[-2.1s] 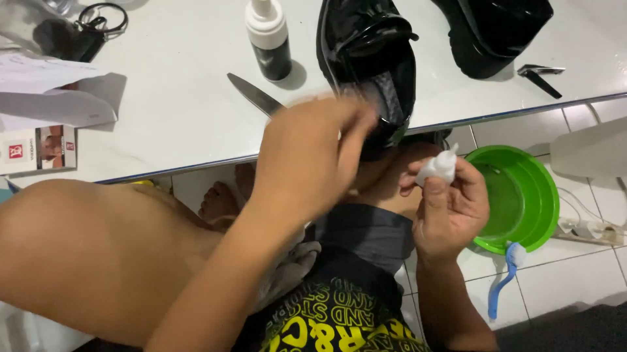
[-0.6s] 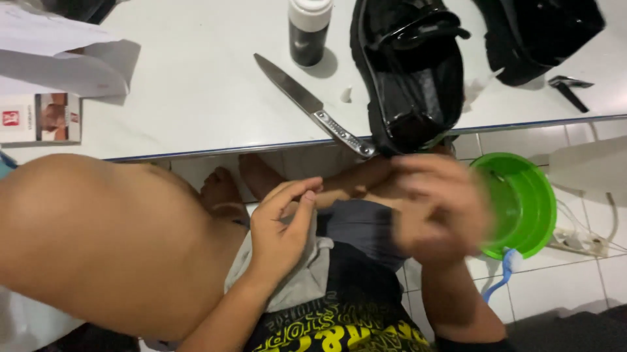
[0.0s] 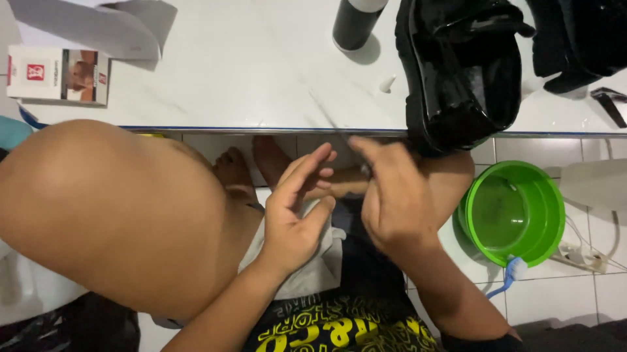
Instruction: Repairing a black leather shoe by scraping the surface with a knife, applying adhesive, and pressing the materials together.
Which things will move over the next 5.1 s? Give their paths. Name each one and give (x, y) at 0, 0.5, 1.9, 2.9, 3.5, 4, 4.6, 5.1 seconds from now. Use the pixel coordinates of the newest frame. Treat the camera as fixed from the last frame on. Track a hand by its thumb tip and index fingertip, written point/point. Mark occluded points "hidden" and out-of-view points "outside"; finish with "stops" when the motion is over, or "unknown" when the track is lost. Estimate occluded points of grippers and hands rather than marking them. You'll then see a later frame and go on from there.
metal knife: (343, 135) (360, 170) (444, 195) (435, 198) (442, 188) (431, 192) (438, 189) (444, 192)
left hand: (331, 205)/(328, 150) (358, 230)/(359, 172) (408, 263)/(434, 201) (397, 254)/(421, 193) (392, 244)/(411, 194) (395, 252)/(411, 196) (394, 252)/(410, 193) (390, 244)/(409, 194)
right hand: (375, 175)/(354, 140) (380, 202)/(373, 176) (436, 232)/(431, 196) (424, 230)/(417, 192) (429, 216)/(425, 187) (423, 220)/(420, 190) (426, 210)/(423, 187) (425, 212)/(424, 187)

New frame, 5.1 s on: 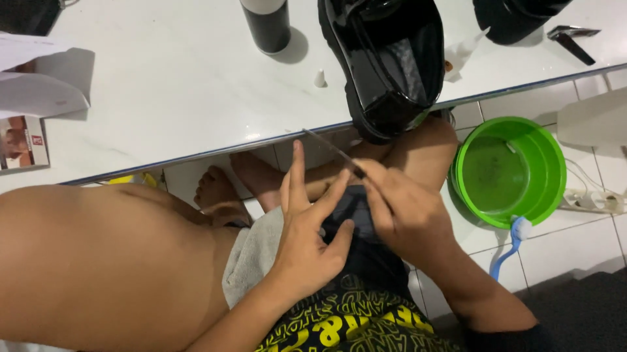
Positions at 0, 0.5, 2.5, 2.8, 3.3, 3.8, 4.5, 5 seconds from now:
black leather loafer: (383, 49) (383, 49) (383, 49) (383, 49) (404, 26) (435, 134) (299, 321) (312, 325)
small white glue bottle: (457, 60) (457, 60) (457, 60) (457, 60) (475, 63) (577, 126) (346, 207) (384, 251)
metal knife: (351, 163) (349, 166) outside outside outside hidden hidden hidden
left hand: (348, 226)/(353, 172) (355, 235)/(357, 176) (393, 188)/(403, 155) (400, 47)/(381, 87) outside (418, 71)/(417, 58) (259, 265)/(265, 248) (280, 272)/(281, 246)
right hand: (371, 187)/(362, 163) (372, 195)/(362, 164) outside (469, 77)/(518, 28) (476, 71)/(493, 55) (559, 136)/(591, 109) (324, 232)/(326, 208) (357, 269)/(359, 244)

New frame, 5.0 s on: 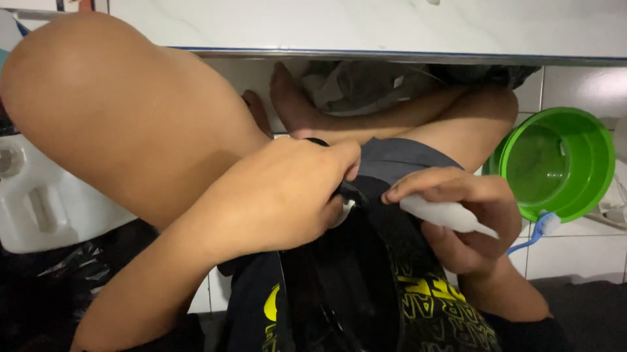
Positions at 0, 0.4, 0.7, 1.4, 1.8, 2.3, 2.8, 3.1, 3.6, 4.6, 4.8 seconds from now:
black leather loafer: (338, 269) (339, 270) (327, 277) (327, 282) (327, 284) (339, 297) (353, 263) (358, 270) (346, 289) (324, 266) (319, 257)
small white glue bottle: (443, 214) (434, 230) (425, 230) (414, 237) (411, 242) (414, 265) (452, 253) (455, 282) (388, 263) (358, 230) (356, 225)
left hand: (331, 204)/(338, 178) (317, 198)/(327, 192) (290, 208)/(297, 210) (298, 203)/(318, 192) (307, 198)/(345, 182) (317, 214)/(314, 206) (326, 196)/(320, 179) (302, 219)/(296, 199) (306, 232)/(309, 197) (306, 196)/(277, 194) (291, 178)/(268, 183)
right hand: (424, 221)/(436, 194) (421, 241)/(422, 214) (412, 242)/(408, 211) (404, 262)/(398, 220) (402, 267)/(399, 227) (406, 286)/(401, 248) (429, 270)/(443, 229) (435, 300)/(437, 262) (394, 284)/(389, 258) (352, 238)/(342, 213) (353, 234)/(347, 204)

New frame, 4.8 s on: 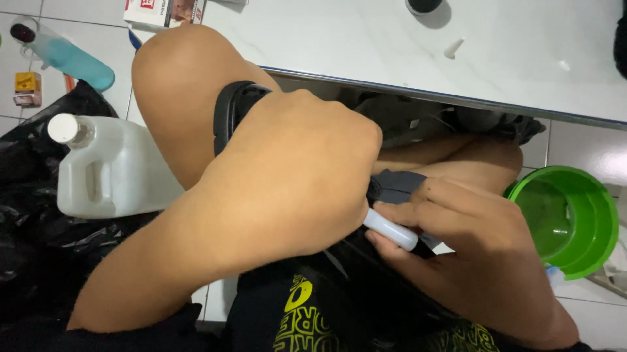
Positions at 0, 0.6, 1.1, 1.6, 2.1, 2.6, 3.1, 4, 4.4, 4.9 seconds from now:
black leather loafer: (355, 254) (363, 227) (374, 231) (373, 232) (361, 232) (355, 224) (349, 224) (356, 231) (355, 231) (369, 227)
small white glue bottle: (389, 229) (410, 209) (413, 215) (412, 217) (396, 211) (402, 213) (400, 213) (390, 210) (382, 214) (456, 215)
left hand: (342, 185)/(321, 188) (367, 163)/(362, 159) (355, 171)/(354, 169) (349, 172)/(356, 169) (346, 172)/(349, 171) (342, 169)/(346, 172) (341, 170)/(342, 172) (346, 172)/(347, 169) (343, 173)/(347, 169) (340, 176)/(344, 175)
right hand: (383, 240)/(382, 212) (404, 226)/(408, 201) (404, 232)/(409, 207) (400, 230)/(408, 209) (388, 226)/(393, 200) (395, 223)/(402, 202) (392, 222)/(400, 200) (381, 217)/(392, 199) (372, 218)/(385, 209) (456, 248)/(439, 215)

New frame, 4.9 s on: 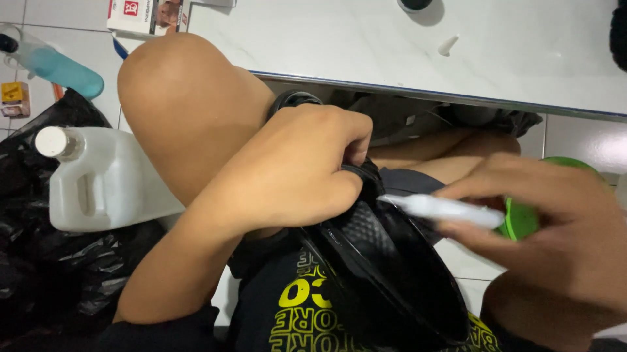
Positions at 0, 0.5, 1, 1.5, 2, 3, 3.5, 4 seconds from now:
black leather loafer: (364, 227) (379, 226) (388, 221) (366, 163) (352, 182) (383, 211) (365, 201) (369, 200)
small white glue bottle: (451, 210) (582, 51) (581, 62) stops
left hand: (334, 177)/(337, 176) (348, 174)/(350, 173) (367, 175)/(373, 166) (409, 198)/(417, 179) (398, 200)/(403, 188) (373, 264)/(411, 158) (333, 221)/(369, 150) (334, 226)/(372, 149)
right hand: (453, 242)/(435, 210) (556, 66)/(608, 34) (552, 80)/outside (425, 223)/(394, 193) (395, 204)/(384, 205) (385, 218)/(378, 210) (390, 217)/(377, 215) (392, 208)/(372, 194)

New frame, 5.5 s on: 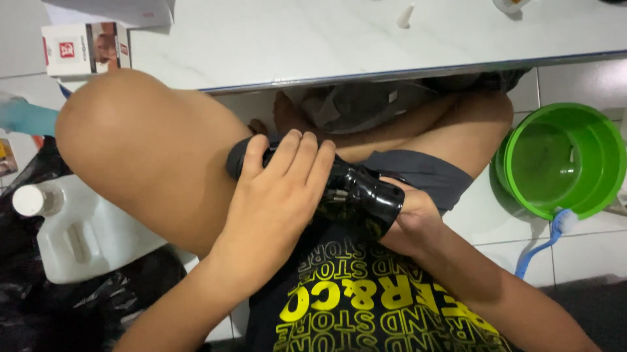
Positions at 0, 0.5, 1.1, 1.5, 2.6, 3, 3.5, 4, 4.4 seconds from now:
left hand: (316, 185)/(324, 137) (312, 187)/(320, 141) (306, 193)/(318, 140) (309, 198)/(318, 140) (310, 193)/(320, 145) (310, 195)/(319, 148) (307, 193)/(318, 151) (306, 190)/(315, 147) (307, 193)/(315, 146)
right hand: (373, 201)/(358, 193) (372, 206)/(347, 196) (369, 200)/(356, 200) (403, 195)/(351, 169) (391, 179)/(339, 174) (390, 176)/(341, 183) (400, 192)/(348, 187) (374, 197)/(341, 187) (359, 201)/(342, 189)

